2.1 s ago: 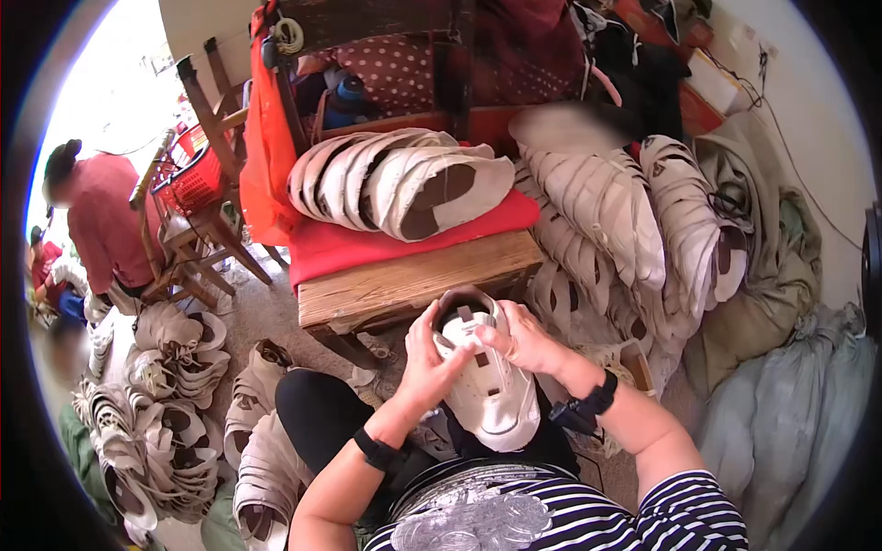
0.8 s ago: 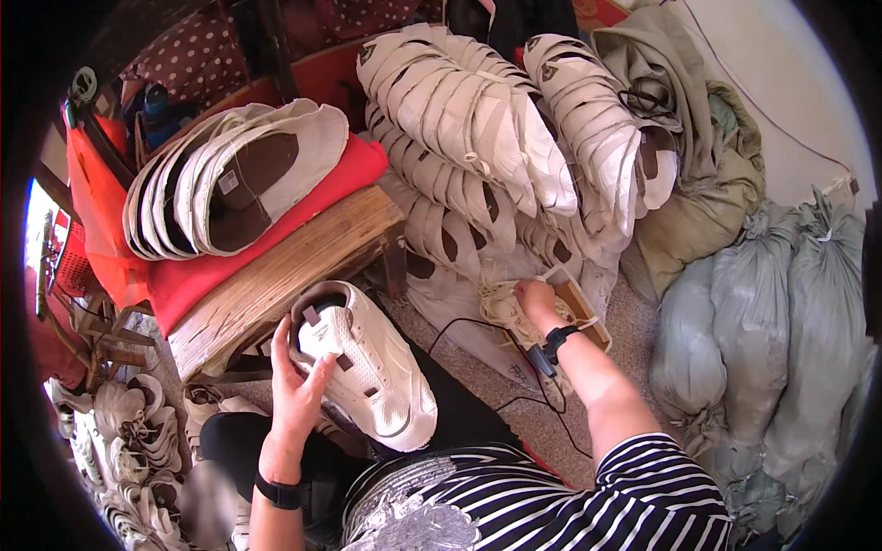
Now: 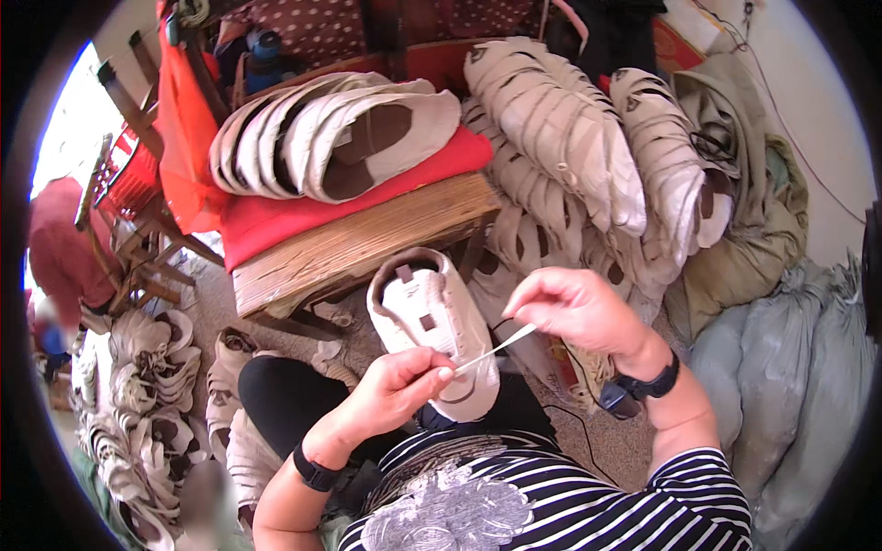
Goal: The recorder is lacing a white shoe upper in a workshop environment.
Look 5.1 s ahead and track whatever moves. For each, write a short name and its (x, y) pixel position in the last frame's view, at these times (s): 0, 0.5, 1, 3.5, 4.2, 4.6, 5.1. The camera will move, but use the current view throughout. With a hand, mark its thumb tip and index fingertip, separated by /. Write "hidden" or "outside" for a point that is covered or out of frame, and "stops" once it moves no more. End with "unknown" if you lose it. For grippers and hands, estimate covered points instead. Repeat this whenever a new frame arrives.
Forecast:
cream shoelace: (496, 349) (490, 347) (454, 361) (440, 351) (470, 341) (456, 349) (452, 350)
left hand: (446, 374)/(455, 375) (445, 390)/(448, 394) (438, 373)/(441, 356) (178, 407)/(183, 395) (418, 370)/(419, 369) (424, 364)/(418, 370) (427, 361)/(421, 362)
right hand: (525, 313)/(515, 311) (526, 299)/(517, 291) (467, 364)/(464, 356) (575, 318)/(568, 321) (594, 317)/(588, 319) (487, 336)/(490, 339) (471, 347)/(478, 344)

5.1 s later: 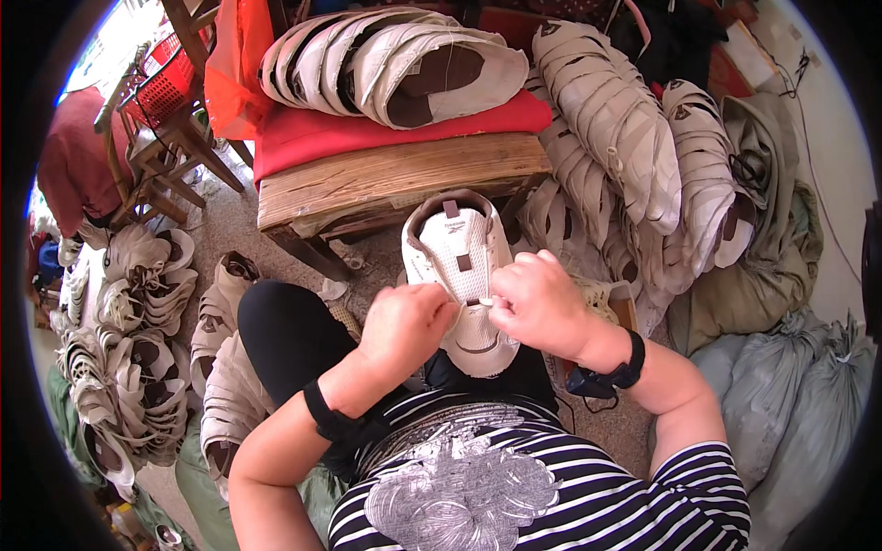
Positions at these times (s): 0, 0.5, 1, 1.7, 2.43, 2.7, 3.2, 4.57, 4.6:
cream shoelace: (480, 302) (469, 301) (466, 296) (462, 285) (477, 288) (467, 281) (449, 235) (462, 206) (462, 206)
left hand: (451, 310)/(444, 310) (435, 323)/(443, 300) (442, 297)/(433, 298) (446, 286)/(442, 289) (483, 288)/(471, 291) (451, 239)/(450, 246) (435, 235)/(436, 223) (466, 296)/(486, 299) (466, 297)/(486, 299)
right hand: (500, 302)/(509, 300) (499, 295)/(474, 271) (494, 296)/(492, 274) (472, 271)/(478, 272) (475, 278)/(480, 285) (486, 230)/(480, 242) (455, 245)/(435, 233) (470, 94)/(451, 85) (473, 91)/(454, 84)

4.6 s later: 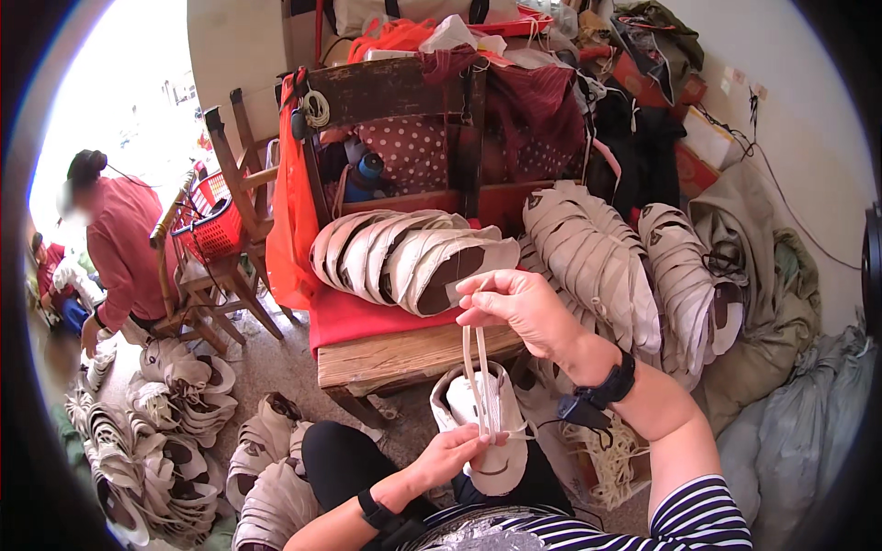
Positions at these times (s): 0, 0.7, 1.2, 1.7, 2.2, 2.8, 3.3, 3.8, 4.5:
cream shoelace: (477, 375) (481, 387) (482, 376) (490, 428) (480, 427) (480, 422) (475, 430) (508, 329) (464, 427)
left hand: (486, 438)/(503, 438) (461, 453)/(478, 433) (469, 419)/(474, 393) (471, 431)/(482, 454) (422, 341)/(446, 344) (436, 353)/(419, 298) (432, 369)/(405, 302) (485, 421)/(509, 439) (443, 429)/(441, 451)
right hand: (476, 297)/(463, 290) (510, 298)/(494, 291) (503, 287)/(474, 278) (492, 359)/(478, 340) (490, 361)/(475, 372) (453, 331)/(432, 324) (436, 352)/(421, 354) (584, 55)/(533, 66) (500, 438)/(504, 427)

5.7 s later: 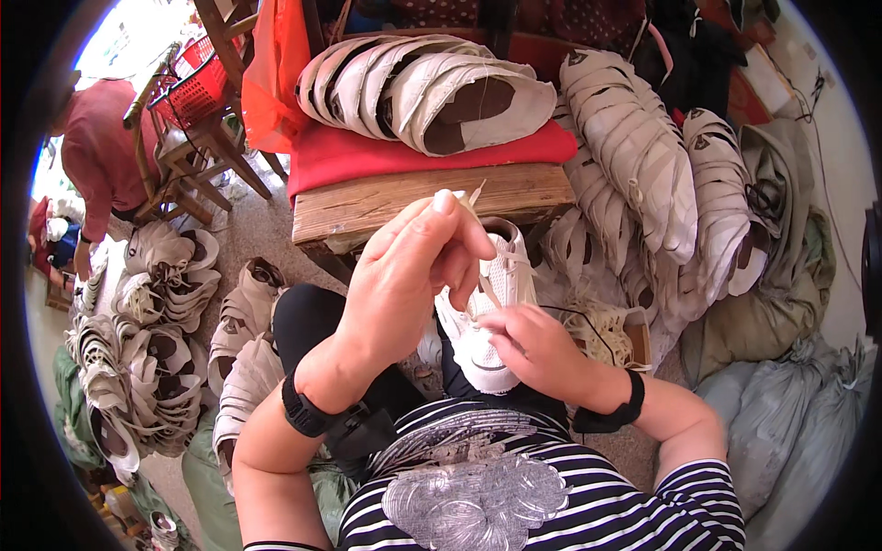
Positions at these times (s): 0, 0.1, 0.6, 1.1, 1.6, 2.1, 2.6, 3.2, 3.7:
cream shoelace: (487, 282) (477, 260) (437, 249) (406, 260) (352, 283) (391, 254) (464, 307) (503, 309) (495, 311)
left hand: (439, 194)/(475, 256) (420, 199)/(466, 248) (346, 219)/(396, 244) (294, 234)/(331, 278) (169, 244)/(178, 266) (201, 245)/(219, 233) (170, 280)/(173, 269) (466, 275)/(463, 246) (413, 289)/(414, 280)
right hand: (497, 347)/(488, 326) (490, 331)/(481, 299) (461, 309)/(449, 283) (434, 284)/(425, 284) (436, 291)/(420, 286) (489, 242)/(484, 258) (600, 194)/(594, 209) (565, 235)/(558, 232) (593, 217)/(582, 223)

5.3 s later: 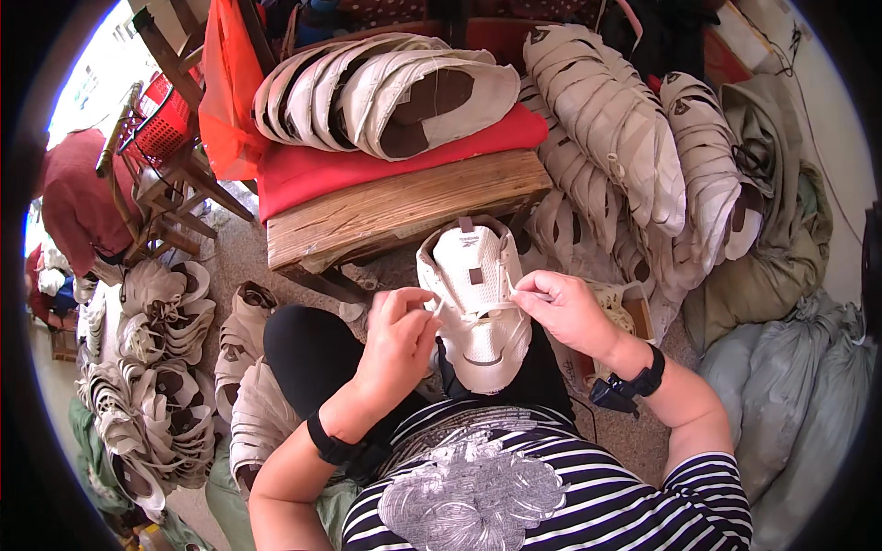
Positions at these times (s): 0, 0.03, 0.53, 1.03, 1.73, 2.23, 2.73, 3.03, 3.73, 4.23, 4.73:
cream shoelace: (478, 313) (477, 313) (481, 313) (478, 314) (481, 308) (482, 289) (623, 204) (562, 203) (497, 272) (419, 259) (473, 292)
left hand: (434, 322)/(431, 322) (433, 321)/(431, 321) (446, 316)/(450, 333) (448, 313)/(442, 315) (456, 300)/(445, 301) (464, 235)/(466, 246) (494, 278)/(503, 316) (489, 222)/(478, 322) (467, 205)/(478, 309) (260, 212)/(280, 212) (194, 266)/(199, 257)
right hand: (520, 295)/(518, 295) (518, 296)/(517, 296) (513, 299)/(522, 301) (514, 300)/(511, 285) (507, 304)/(506, 288) (489, 256)/(484, 273) unknown

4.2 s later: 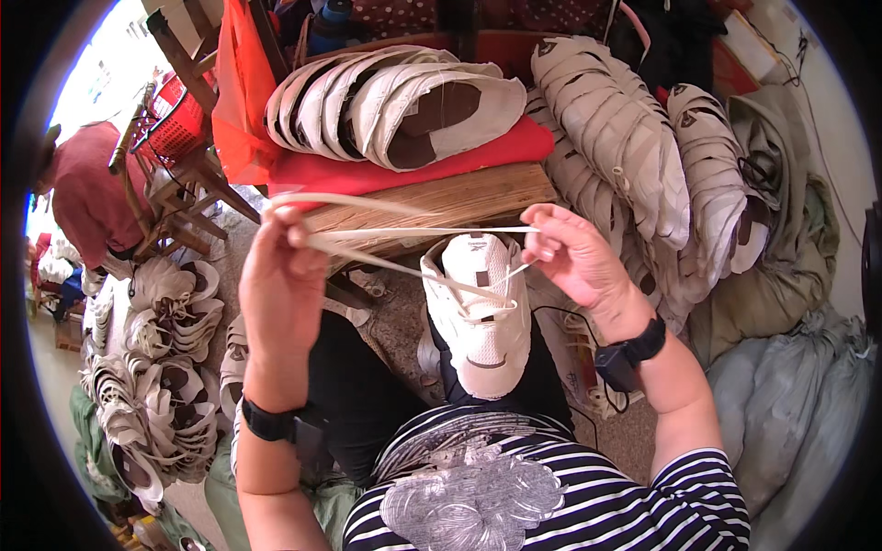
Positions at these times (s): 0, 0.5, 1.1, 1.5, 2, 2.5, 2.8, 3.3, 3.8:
cream shoelace: (420, 269) (474, 301) (476, 302) (485, 301) (480, 309) (479, 313) (475, 312) (479, 312) (476, 300)
left hand: (268, 219)/(288, 220) (204, 267)/(209, 259) (422, 307)/(429, 303) (471, 330)/(472, 321) (432, 305)/(433, 310) (440, 314)/(440, 340) (449, 312)/(439, 344) (438, 305)/(423, 282) (444, 299)/(431, 291)
right hand: (541, 224)/(526, 220) (692, 214)/(681, 200) (550, 271)/(543, 259) (518, 282)/(513, 278) (514, 297)/(520, 295) (509, 299)/(507, 286) (517, 297)/(506, 275) (517, 287)/(506, 277) (521, 301)/(521, 277)

